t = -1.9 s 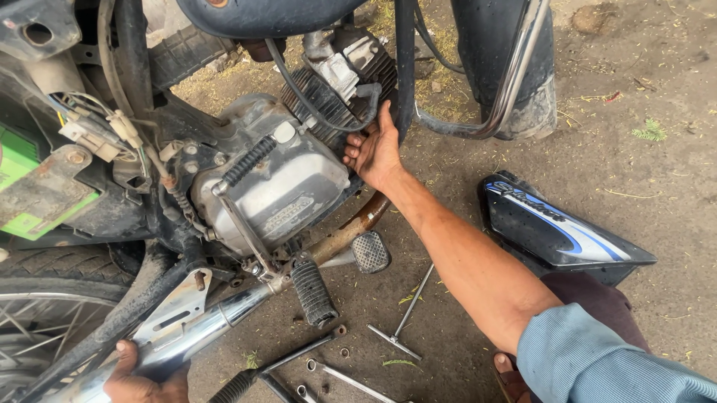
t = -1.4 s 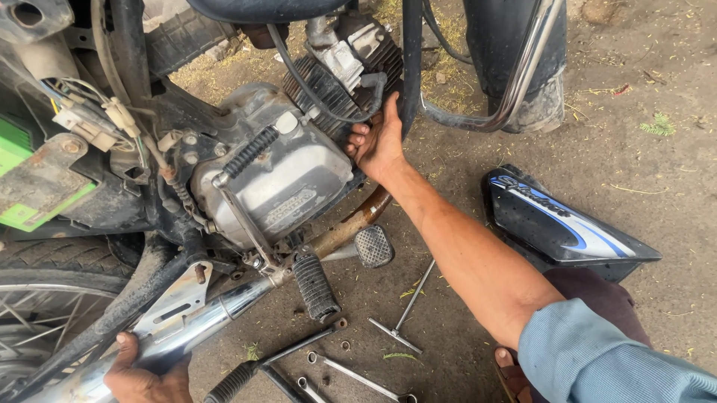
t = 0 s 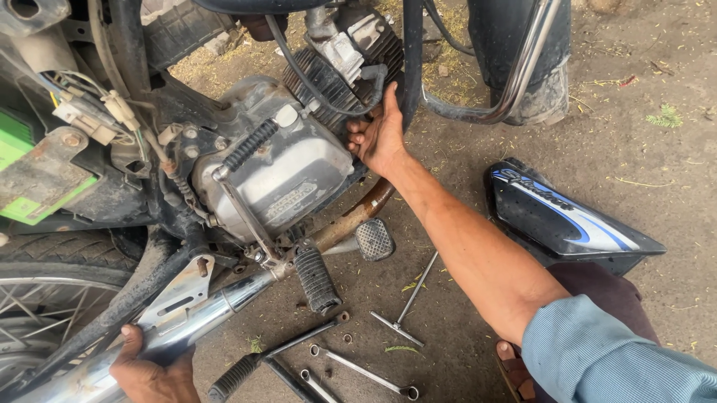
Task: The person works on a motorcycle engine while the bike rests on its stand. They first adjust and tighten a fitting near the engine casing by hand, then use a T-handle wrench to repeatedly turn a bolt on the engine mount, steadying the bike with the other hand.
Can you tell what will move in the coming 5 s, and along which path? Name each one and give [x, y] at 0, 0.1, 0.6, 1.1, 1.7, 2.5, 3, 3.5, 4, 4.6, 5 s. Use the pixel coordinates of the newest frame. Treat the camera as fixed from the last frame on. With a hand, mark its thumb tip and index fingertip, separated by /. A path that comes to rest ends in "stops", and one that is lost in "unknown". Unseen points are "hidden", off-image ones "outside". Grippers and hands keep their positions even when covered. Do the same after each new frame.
chrome exhaust pipe with rusty header: [249, 290] [248, 290] [248, 288] [245, 295] [236, 315] [240, 304] [241, 306] [244, 300] [252, 293] [269, 285] [256, 286]
left hand: [129, 322]/[122, 321] [129, 323]/[121, 321] [130, 322]/[128, 320] [127, 328]/[129, 323] [116, 362]/[129, 348] [123, 353]/[138, 339] [124, 356]/[145, 341] [133, 346]/[154, 339] [394, 214]/[374, 202] [398, 122]/[398, 124] [394, 107]/[385, 107]
right hand: [398, 85]/[351, 101] [400, 85]/[353, 100] [399, 92]/[363, 96] [389, 109]/[368, 114] [394, 170]/[394, 157] [396, 162]/[396, 149] [400, 164]/[400, 153] [408, 148]/[400, 139] [402, 133]/[398, 121] [404, 138]/[402, 129] [405, 138]/[401, 128]

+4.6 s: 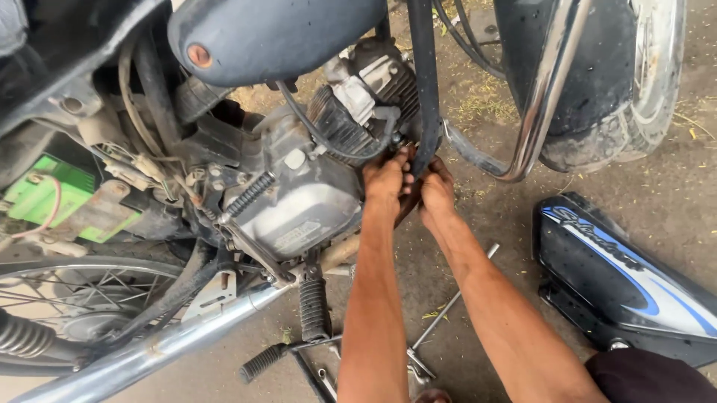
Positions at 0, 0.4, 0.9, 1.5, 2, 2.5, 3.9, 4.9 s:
chrome exhaust pipe with rusty header: [263, 297] [263, 290] [283, 269] [273, 275] [266, 275] [269, 282] stops
left hand: [407, 150]/[407, 151] [407, 132]/[399, 131] [412, 117]/[409, 120] [402, 142]/[398, 139] [394, 138]/[388, 136] [394, 136]/[399, 140] [392, 143]/[401, 141] [388, 142]/[398, 143]
right hand: [417, 164]/[417, 154] [416, 165]/[417, 152] [480, 182]/[472, 191] [439, 219]/[443, 217] [437, 204]/[438, 201] [401, 172]/[405, 166] [394, 145]/[400, 129] [389, 144]/[399, 137]

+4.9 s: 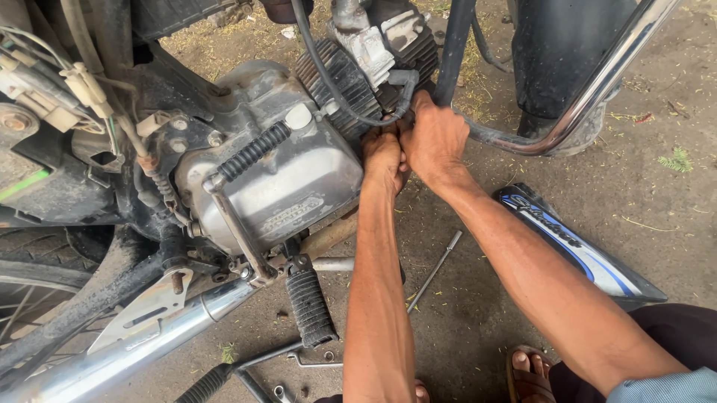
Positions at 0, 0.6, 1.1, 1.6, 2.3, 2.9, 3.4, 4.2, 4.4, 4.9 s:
chrome exhaust pipe with rusty header: [227, 299] [226, 298] [226, 299] [227, 301] [231, 298] [231, 301] [228, 296] [224, 298] [226, 294] [234, 283]
left hand: [392, 122]/[403, 124] [393, 123]/[398, 121] [388, 118]/[399, 126] [394, 134]/[402, 128] [395, 133]/[404, 128] [392, 129]/[402, 127] [392, 132]/[402, 127] [383, 127]/[395, 132] [381, 138]/[389, 140] [378, 129]/[383, 137]
right hand: [404, 122]/[419, 113] [404, 123]/[415, 116] [402, 121]/[415, 115] [410, 124]/[420, 107] [413, 125]/[417, 114] [409, 125]/[417, 111] [413, 126]/[417, 114] [435, 180]/[435, 173] [390, 203]/[389, 192] [400, 201]/[398, 190]

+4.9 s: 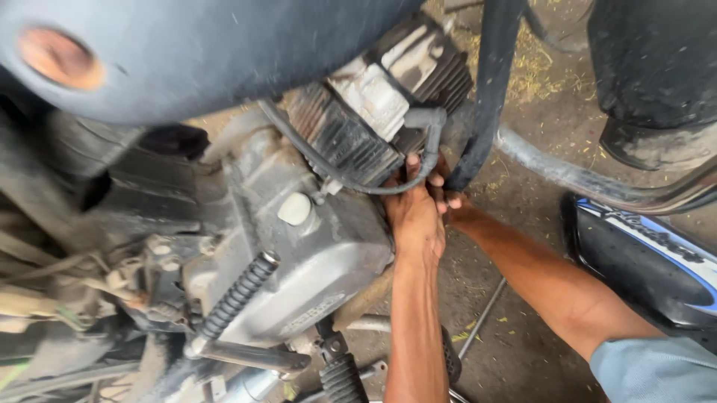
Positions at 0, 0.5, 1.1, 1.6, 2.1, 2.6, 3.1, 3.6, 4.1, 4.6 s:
chrome exhaust pipe with rusty header: [255, 386] [256, 392] outside outside outside outside outside outside outside outside
left hand: [414, 155]/[422, 159] [415, 163]/[425, 162] [422, 163]/[433, 165] [420, 176]/[431, 177] [446, 199]/[418, 176] [444, 197]/[433, 178] [440, 195]/[421, 184] [421, 188]/[431, 183] [403, 170]/[413, 173] [416, 156]/[426, 155]
right hand: [449, 208]/[446, 194] [445, 201]/[438, 195] [455, 152]/[447, 158] [460, 165]/[440, 171] [468, 175]/[441, 173] [479, 177]/[451, 181] [480, 176]/[449, 180] [483, 173]/[450, 186] [488, 234]/[482, 233] [494, 229]/[497, 205]

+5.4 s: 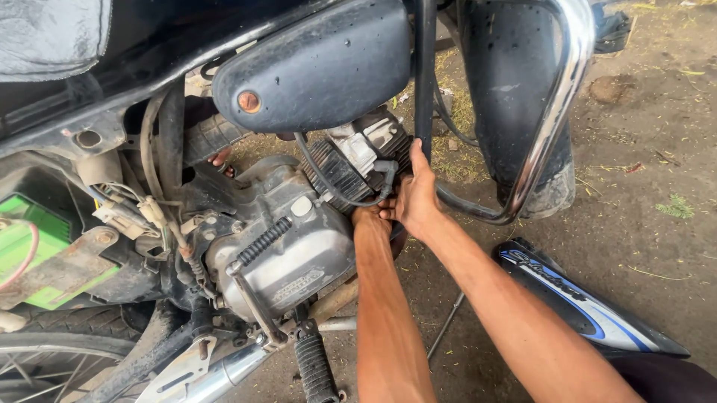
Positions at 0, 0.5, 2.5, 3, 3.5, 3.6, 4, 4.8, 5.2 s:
left hand: [370, 187]/[375, 182] [374, 188]/[375, 183] [379, 192]/[377, 192] [379, 187]/[379, 189] [372, 190]/[375, 188] [373, 190]/[377, 192] [378, 186]/[383, 192] [374, 185]/[382, 197] [374, 178]/[385, 188]
right hand: [420, 143]/[375, 172] [410, 131]/[369, 165] [416, 135]/[370, 166] [413, 138]/[370, 172] [411, 146]/[373, 174] [407, 149]/[374, 177] [403, 158]/[379, 196] [401, 163]/[378, 199] [397, 167]/[386, 174]

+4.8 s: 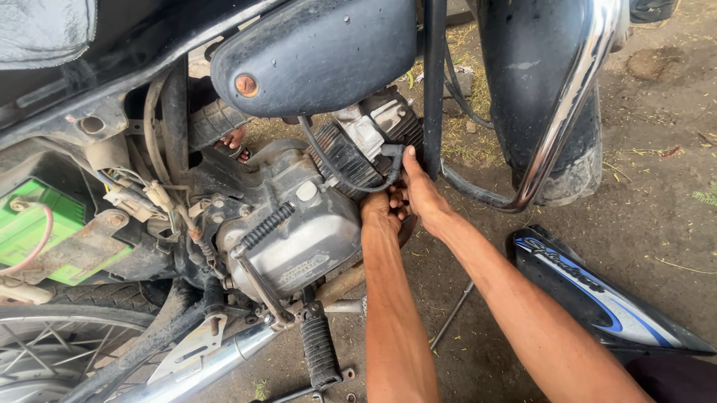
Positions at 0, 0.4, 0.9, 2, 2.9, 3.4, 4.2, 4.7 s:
chrome exhaust pipe with rusty header: [254, 338] [253, 338] [256, 338] [261, 322] stops
right hand: [410, 148]/[386, 186] [404, 153]/[395, 160] [425, 169]/[414, 173] [413, 105]/[373, 144] [413, 108]/[370, 138] [411, 111]/[374, 140] stops

